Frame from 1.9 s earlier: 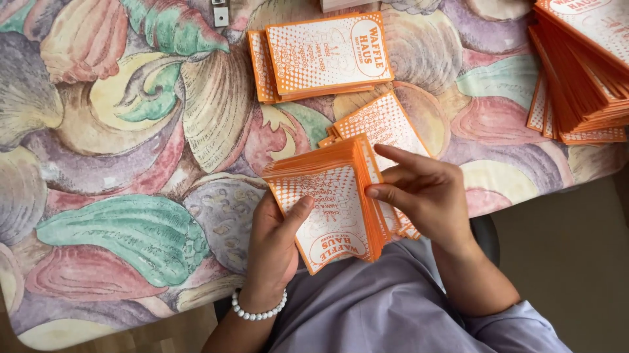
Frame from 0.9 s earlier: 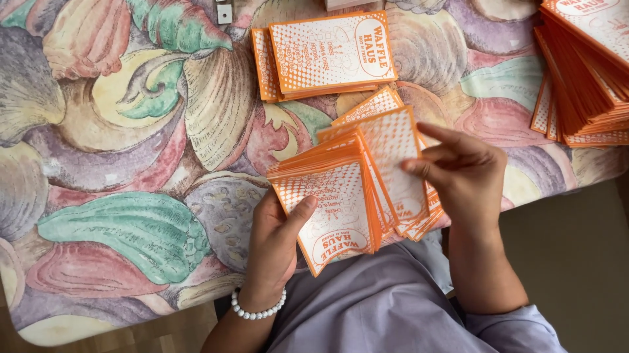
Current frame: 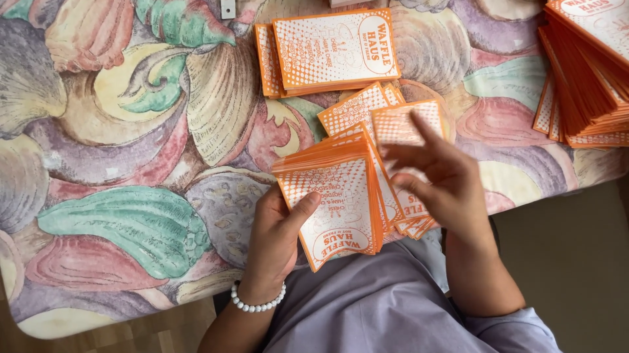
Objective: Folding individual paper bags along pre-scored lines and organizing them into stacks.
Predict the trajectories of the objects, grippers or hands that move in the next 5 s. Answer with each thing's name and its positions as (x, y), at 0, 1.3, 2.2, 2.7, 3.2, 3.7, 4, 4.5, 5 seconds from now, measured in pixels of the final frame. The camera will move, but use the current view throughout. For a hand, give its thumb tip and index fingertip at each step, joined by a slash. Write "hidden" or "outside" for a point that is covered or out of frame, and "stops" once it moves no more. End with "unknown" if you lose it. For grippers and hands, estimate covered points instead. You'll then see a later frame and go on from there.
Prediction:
bundle of orange and white waffle bags: (330, 204) (322, 205) (317, 204) (317, 202) (318, 197) (319, 197) (313, 197) (313, 198) (308, 197)
left hand: (320, 190)/(319, 175) (308, 195)/(308, 174) (302, 190)/(303, 176) (299, 188)/(299, 177) (301, 182)/(304, 175) (303, 185)/(304, 177) (298, 188)/(296, 175) (298, 189)/(296, 176) (293, 185)/(294, 173)
right hand: (385, 183)/(411, 112) (402, 150)/(447, 93) (383, 183)/(408, 133) (359, 191)/(381, 136) (388, 155)/(413, 111) (371, 184)/(390, 131) (402, 138)/(430, 96) (377, 182)/(390, 140) (404, 155)/(432, 113)

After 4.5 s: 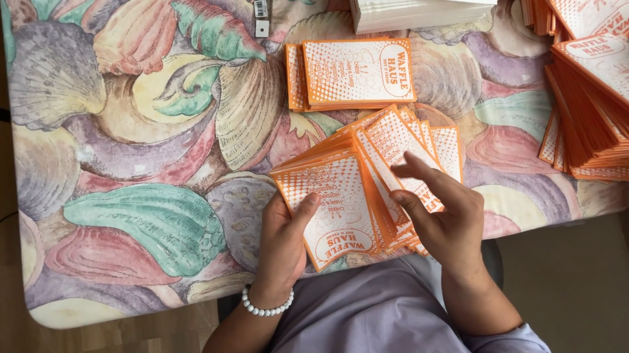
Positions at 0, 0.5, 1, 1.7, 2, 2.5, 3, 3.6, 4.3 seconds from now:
left hand: (317, 196)/(315, 184) (312, 193)/(313, 181) (322, 194)/(320, 182) (320, 192)/(318, 184) (306, 188)/(305, 182) (323, 195)/(320, 185) (321, 199)/(320, 186) (323, 198)/(320, 194) (317, 200)/(316, 195)
right hand: (393, 195)/(407, 156) (417, 172)/(446, 135) (379, 202)/(397, 171) (381, 195)/(391, 156) (398, 183)/(423, 144) (383, 198)/(401, 159) (407, 172)/(439, 125) (396, 178)/(416, 139) (398, 188)/(428, 141)

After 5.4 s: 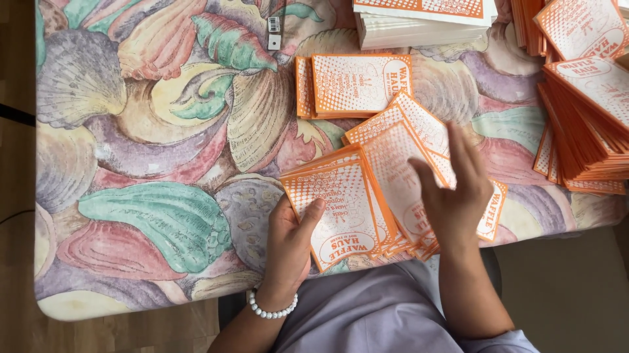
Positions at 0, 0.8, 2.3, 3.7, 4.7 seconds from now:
bundle of orange and white waffle bags: (333, 210) (335, 210) (331, 210) (383, 208) (371, 205)
left hand: (321, 197)/(321, 193) (324, 195)/(323, 194) (316, 194)/(313, 191) (359, 221)/(342, 179) (354, 207)/(329, 118)
right hand: (412, 156)/(452, 123) (378, 188)/(402, 136) (406, 157)/(429, 126) (437, 163)/(442, 150) (432, 163)/(455, 131)

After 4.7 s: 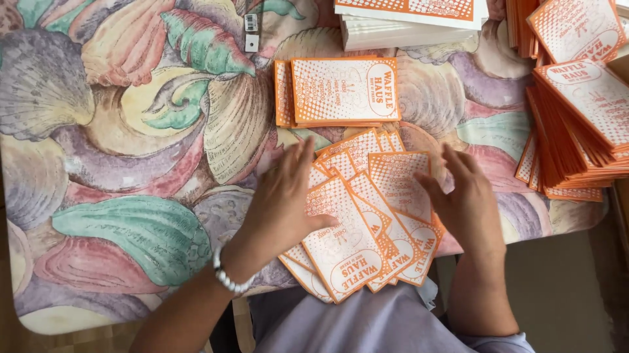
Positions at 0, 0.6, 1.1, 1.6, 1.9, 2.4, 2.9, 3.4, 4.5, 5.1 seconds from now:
bundle of orange and white waffle bags: (356, 221) (353, 222) (356, 221) (352, 229) (348, 232) (376, 167) (367, 179) (361, 187) (362, 200) (358, 195)
left hand: (339, 225)/(313, 134) (336, 227)/(316, 138) (335, 225)/(340, 148) (337, 221)/(340, 143) (332, 226)/(333, 167) (319, 182)/(306, 168) (321, 205)/(321, 181) (331, 215)/(301, 146) (328, 220)/(321, 176) (334, 210)/(319, 179)
right hand: (418, 177)/(443, 144) (370, 207)/(395, 157) (357, 218)/(399, 162) (359, 213)/(377, 187) (357, 233)/(371, 210) (444, 207)/(511, 84) (413, 178)/(459, 118) (391, 210)/(426, 134) (356, 222)/(339, 177) (335, 219)/(329, 164)

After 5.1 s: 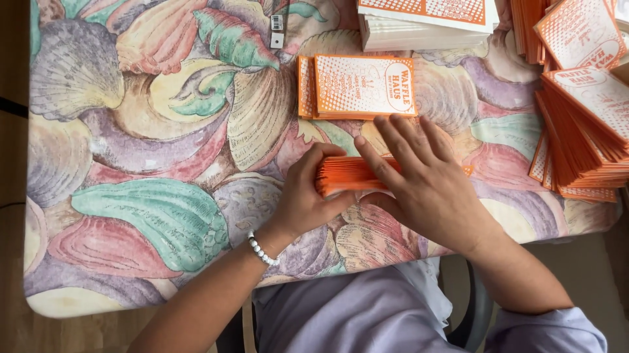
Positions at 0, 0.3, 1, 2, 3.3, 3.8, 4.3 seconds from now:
bundle of orange and white waffle bags: (383, 174) (383, 152) (369, 73) (373, 87) (375, 81) (363, 100) (385, 56)
neat stack of orange and white waffle bags: (359, 86) (359, 86) (367, 107) hidden hidden hidden hidden
left hand: (358, 190)/(344, 158) (364, 146)/(360, 142) (353, 76)/(293, 49) (351, 112)/(320, 55) (348, 109)/(319, 64) (346, 109)/(333, 90) (352, 114)/(294, 29)
right hand: (359, 199)/(356, 140) (408, 144)/(403, 95) (402, 93)/(415, 67) (412, 109)/(440, 33) (440, 87)/(496, 66) (369, 120)/(370, 39) (406, 81)/(407, 47)

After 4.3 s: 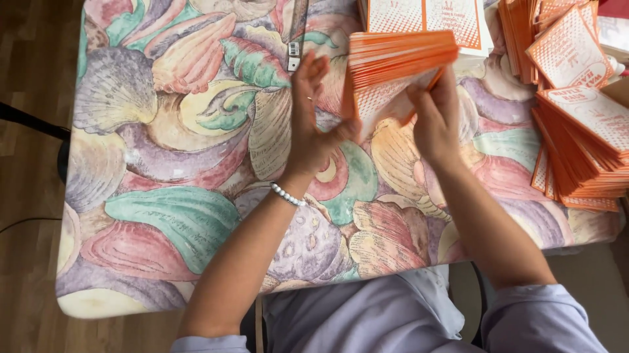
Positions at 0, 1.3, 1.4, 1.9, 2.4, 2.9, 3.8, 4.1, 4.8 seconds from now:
bundle of orange and white waffle bags: (395, 76) (386, 103) (386, 102) (382, 100) (380, 102) (385, 105) (407, 134) (405, 134) (396, 130)
left hand: (369, 124)/(318, 54) (358, 117)/(362, 107) (354, 119)/(360, 110) (357, 116)/(356, 102) (370, 122)/(347, 106) (369, 122)/(354, 117) (385, 183)/(374, 116) (356, 170)/(373, 117) (371, 176)/(366, 125)
right hand: (413, 99)/(414, 69) (400, 120)/(408, 87) (401, 119)/(408, 84) (395, 127)/(400, 91) (350, 160)/(350, 82) (401, 155)/(398, 101) (394, 121)/(382, 126) (396, 115)/(382, 106) (368, 165)/(376, 111)

